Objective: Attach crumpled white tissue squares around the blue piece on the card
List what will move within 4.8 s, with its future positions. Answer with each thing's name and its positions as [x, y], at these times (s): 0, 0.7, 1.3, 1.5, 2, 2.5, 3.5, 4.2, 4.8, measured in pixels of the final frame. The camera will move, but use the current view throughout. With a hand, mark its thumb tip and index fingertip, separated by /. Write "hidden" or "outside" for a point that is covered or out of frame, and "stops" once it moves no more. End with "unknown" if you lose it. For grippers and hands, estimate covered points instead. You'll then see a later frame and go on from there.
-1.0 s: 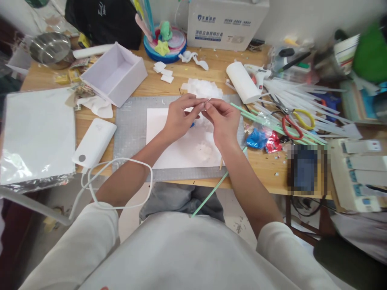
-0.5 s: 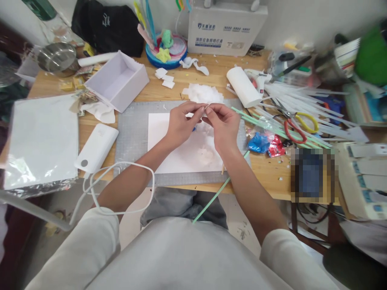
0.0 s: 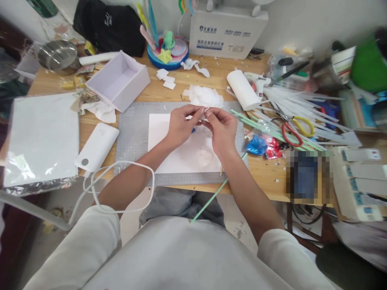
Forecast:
small white tissue piece: [205, 111] [203, 107] [185, 92] [185, 94] [199, 103] [202, 104] [203, 108] stops
left hand: [206, 108]/[207, 110] [204, 105]/[205, 110] [186, 90]/[187, 95] [188, 91]/[188, 96] [199, 102]/[203, 104] [199, 108]/[207, 103] [200, 108]/[202, 108] [202, 108]/[203, 109] [200, 110]/[201, 112]
right hand: [206, 109]/[207, 112] [204, 105]/[208, 107] [219, 97]/[217, 94] [219, 96]/[219, 90] [199, 105]/[197, 105] [202, 105]/[202, 104] [205, 108]/[202, 109] stops

